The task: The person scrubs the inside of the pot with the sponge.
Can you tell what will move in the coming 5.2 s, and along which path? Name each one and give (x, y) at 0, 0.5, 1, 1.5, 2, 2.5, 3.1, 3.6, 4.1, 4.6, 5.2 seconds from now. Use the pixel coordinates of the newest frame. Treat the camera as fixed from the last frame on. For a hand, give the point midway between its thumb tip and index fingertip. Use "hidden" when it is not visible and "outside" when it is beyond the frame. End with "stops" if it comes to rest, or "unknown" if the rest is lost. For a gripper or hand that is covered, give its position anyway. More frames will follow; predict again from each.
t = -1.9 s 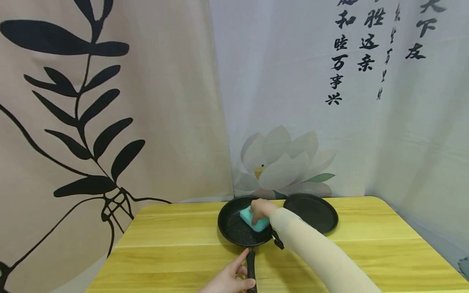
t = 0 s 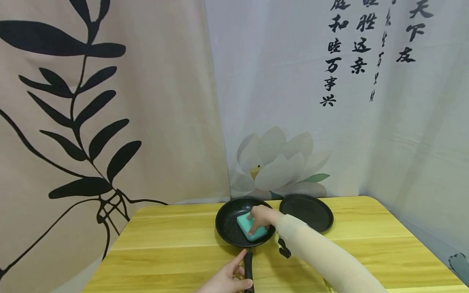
turquoise sponge: (251, 226) (249, 228) (248, 229) (243, 230) (239, 230) (235, 228) (233, 225) (235, 222) (237, 220) (240, 219) (244, 218)
right hand: (243, 226) (243, 228) (240, 229) (237, 229) (232, 228) (228, 227) (227, 223) (228, 219) (231, 217) (233, 215) (238, 215)

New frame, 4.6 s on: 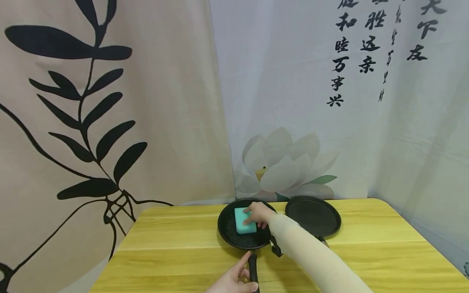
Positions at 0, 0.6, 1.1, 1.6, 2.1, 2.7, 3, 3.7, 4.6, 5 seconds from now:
turquoise sponge: (245, 221) (249, 220) (253, 222) (256, 222) (258, 224) stops
right hand: (239, 217) (243, 217) (247, 218) (251, 220) (253, 223) (251, 226) (251, 227) (250, 226) (250, 227) (247, 228)

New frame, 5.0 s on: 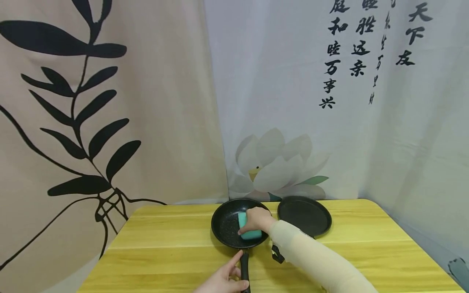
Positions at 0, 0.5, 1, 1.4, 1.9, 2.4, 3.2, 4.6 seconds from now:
turquoise sponge: (248, 225) (246, 220) (245, 213) (257, 201) (282, 192) (304, 189) (332, 201) (357, 216)
right hand: (239, 227) (239, 220) (240, 212) (252, 200) (277, 191) (299, 187) (327, 200) (352, 215)

